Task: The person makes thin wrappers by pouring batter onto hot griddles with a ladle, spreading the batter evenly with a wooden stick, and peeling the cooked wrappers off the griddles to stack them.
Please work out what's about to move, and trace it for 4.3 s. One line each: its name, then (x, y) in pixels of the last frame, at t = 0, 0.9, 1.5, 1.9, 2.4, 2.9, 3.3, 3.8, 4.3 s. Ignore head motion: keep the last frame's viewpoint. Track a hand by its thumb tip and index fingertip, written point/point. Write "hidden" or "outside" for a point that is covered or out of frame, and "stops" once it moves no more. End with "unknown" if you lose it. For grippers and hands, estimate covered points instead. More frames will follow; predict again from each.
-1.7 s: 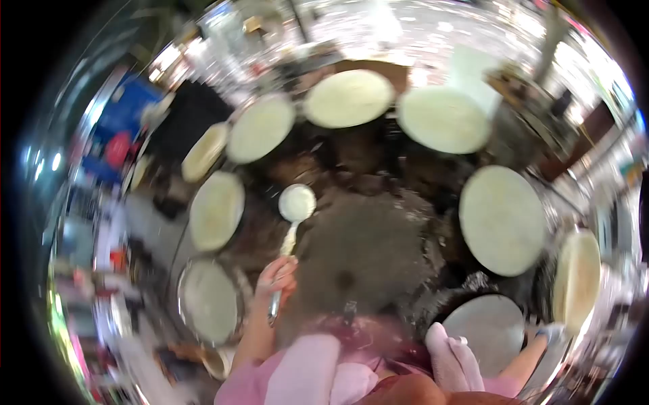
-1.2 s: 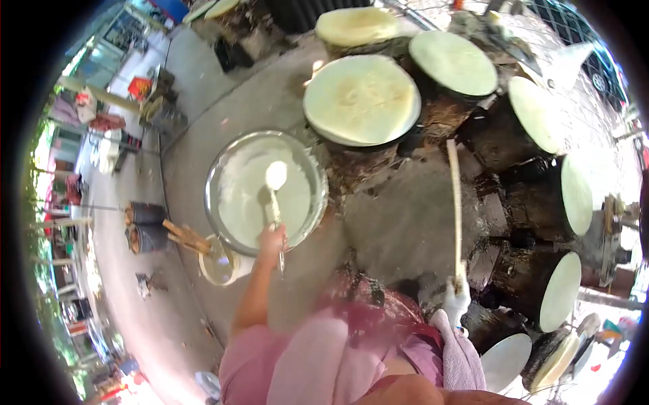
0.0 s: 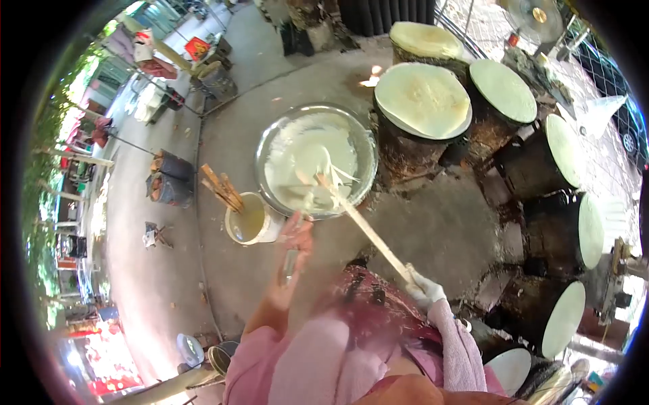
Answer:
metal ladle: (307, 200) (303, 137) (305, 91) (398, 32) (437, 81) (406, 71) (376, 92) (367, 121) (386, 124)
wooden spreading stick: (367, 229) (382, 108) outside (468, 16) (467, 34) (451, 89) (443, 89) (431, 88) (436, 72)
thin round wrapper: (422, 100) (423, 99) (423, 28) (420, 20) (428, 38) stops
left hand: (296, 216)/(310, 219) (290, 148)/(303, 145) (303, 97)/(317, 102) (412, 37)/(412, 45) (444, 96)/(436, 91) (421, 86)/(414, 88) (392, 107)/(387, 113) (385, 136)/(384, 139) (404, 134)/(406, 141)
right hand: (408, 286)/(410, 271) (408, 121)/(406, 109) outside (455, 21)/(458, 23) (462, 42)/(464, 43) (470, 114)/(468, 119) (458, 112)/(457, 120) (459, 107)/(458, 112) (467, 88)/(462, 89)

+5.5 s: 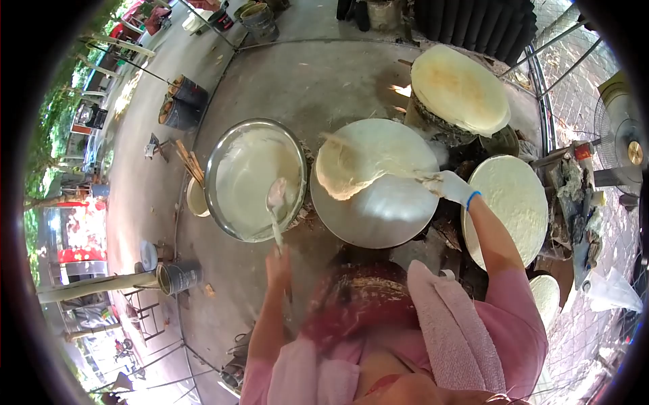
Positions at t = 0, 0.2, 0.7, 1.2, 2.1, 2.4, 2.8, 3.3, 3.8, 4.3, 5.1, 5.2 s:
metal ladle: (277, 229) (288, 204) (305, 235) (236, 210) (250, 251) (260, 246) (264, 259) (309, 227) (374, 189) (331, 207) outside outside
wooden spreading stick: (385, 164) (383, 198) (382, 221) (313, 200) (357, 235) (404, 236) (422, 175) (418, 224) (393, 235) (346, 233) outside outside
left hand: (285, 248)/(285, 252) (293, 224)/(287, 223) (296, 261)/(290, 256) (241, 240)/(243, 237) (259, 278)/(259, 272) (269, 280)/(267, 269) (274, 281)/(269, 281) (312, 253)/(307, 256) (372, 200)/(366, 203) (333, 208)/(324, 215) outside outside
right hand: (426, 186)/(419, 178) (431, 213)/(425, 208) (426, 246)/(419, 237) (308, 229)/(311, 230) (376, 273)/(384, 277) (406, 259)/(411, 258) (434, 200)/(450, 190) (422, 269)/(425, 258) (372, 279)/(379, 272) (326, 266)/(331, 256) outside outside

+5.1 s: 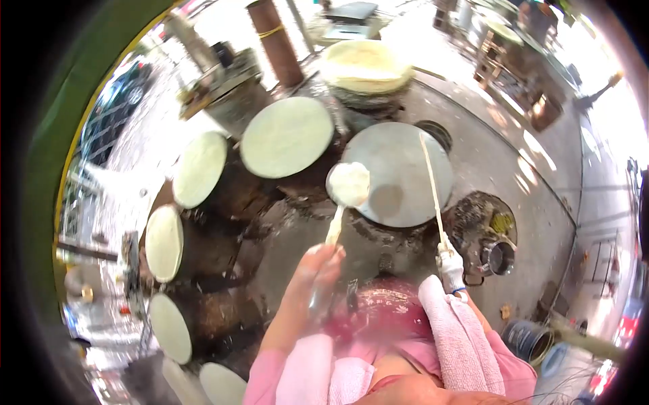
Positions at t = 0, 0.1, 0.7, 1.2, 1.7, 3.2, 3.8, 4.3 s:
metal ladle: (336, 225) (376, 186) (378, 134) (345, 148) (332, 169) (341, 182) (369, 228) (296, 237)
wooden spreading stick: (434, 194) (451, 186) (425, 166) (433, 166) (419, 159) (410, 158) (410, 191) (409, 209)
left hand: (328, 241)/(340, 255) (372, 199)/(380, 214) (385, 155)/(376, 152) (345, 169)/(347, 173) (337, 190)/(338, 196) (343, 200)/(336, 202) (359, 251)/(354, 250) (299, 266)/(299, 268)
right hand: (440, 246)/(443, 235) (453, 236)/(458, 226) (421, 201)/(422, 200) (434, 201)/(442, 196) (433, 192)/(431, 188) (441, 174)/(436, 168) (418, 229)/(413, 233) (404, 230)/(400, 238)

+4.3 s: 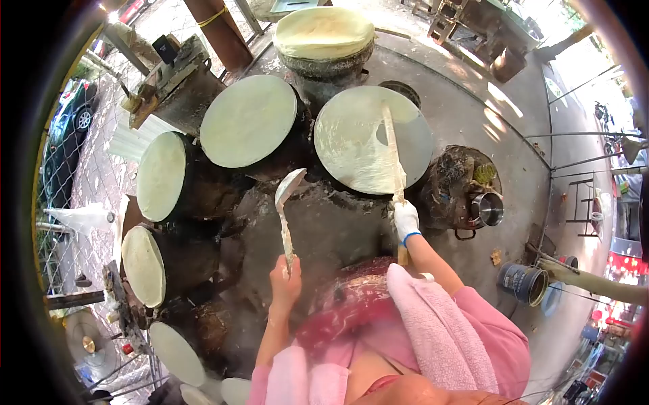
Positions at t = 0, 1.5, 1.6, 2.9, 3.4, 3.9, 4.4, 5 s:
metal ladle: (285, 228) (398, 152) (399, 149) (377, 171) (332, 199) (186, 321) (170, 366) (143, 350)
wooden spreading stick: (396, 174) (394, 104) (442, 133) (404, 181) (411, 167) (254, 217) (132, 243) (92, 245)
thin round wrapper: (143, 265) (143, 265) (143, 265) (143, 265) (143, 265) (143, 265) (143, 265) (131, 276)
left hand: (296, 260)/(295, 261) (411, 185)/(405, 189) (409, 173)/(409, 182) (387, 174)/(387, 179) (331, 223)/(348, 225) (194, 330)/(205, 326) (180, 378)/(177, 369) (150, 360)/(147, 354)
right hand: (395, 196)/(391, 206) (429, 140)/(427, 125) (450, 168)/(448, 156) (426, 216)/(423, 208) (427, 196)/(423, 190) (300, 248)/(294, 232) (138, 258)/(144, 238) (114, 259)/(108, 250)

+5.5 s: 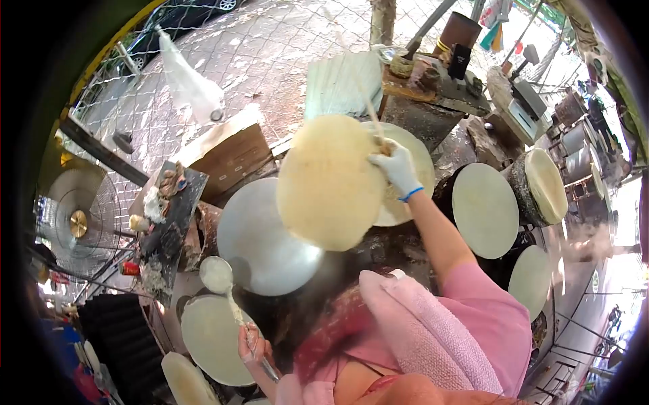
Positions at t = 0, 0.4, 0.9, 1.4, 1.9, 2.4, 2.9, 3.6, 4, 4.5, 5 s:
metal ladle: (236, 311) (292, 256) (309, 253) (311, 259) (301, 273) (354, 282) (435, 324) outside outside outside outside
wooden spreading stick: (362, 91) (414, 120) (339, 104) (341, 126) (379, 153) (549, 122) (570, 181) (528, 189) (372, 403) outside outside
thin round wrapper: (331, 182) (379, 174) (375, 179) (378, 176) (392, 189) (515, 196) (566, 179) (547, 183) stops
left hand: (235, 329)/(247, 325) (288, 283)/(305, 274) (316, 282)/(334, 271) (318, 285)/(335, 272) (302, 296)/(317, 292) (347, 297)/(364, 298) (431, 344)/(443, 335) outside outside outside outside
right hand: (372, 156)/(375, 142) (433, 161)/(438, 148) (370, 116)/(366, 115) (376, 125)/(368, 118) (439, 145)/(426, 130) (566, 180)/(565, 166) (573, 183)/(572, 179) (534, 214)/(533, 204) (417, 396)/(408, 390) outside outside

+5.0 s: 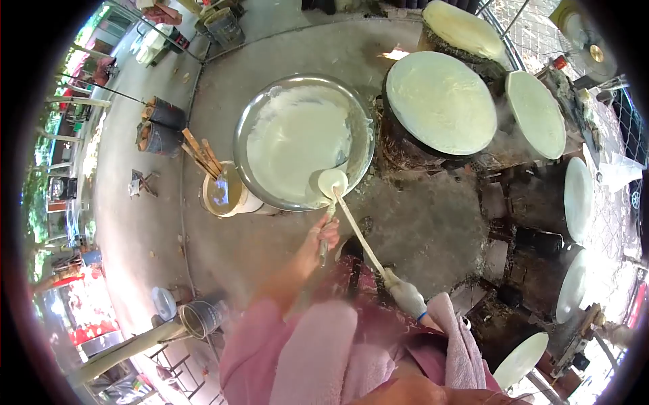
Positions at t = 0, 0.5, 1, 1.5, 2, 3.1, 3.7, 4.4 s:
metal ladle: (330, 211) (219, 184) (365, 133) (592, 217) (597, 215) (585, 160) (586, 164) (580, 166)
wooden spreading stick: (362, 239) (430, 211) (502, 225) (554, 270) (595, 234) (591, 209) (596, 210) (593, 200)
left hand: (324, 216)/(334, 223) (214, 218)/(238, 218) (362, 162)/(372, 185) (587, 212)/(587, 228) (599, 217)/(594, 220) (582, 171)/(578, 170) (585, 177)/(582, 180) (579, 181)/(576, 184)
right hand: (389, 283)/(390, 272) (435, 295)/(444, 273) (484, 278)/(492, 269) (531, 299)/(534, 296) (581, 250)/(585, 254) (587, 227)/(581, 226) (593, 238)/(588, 237) (594, 230)/(590, 229)

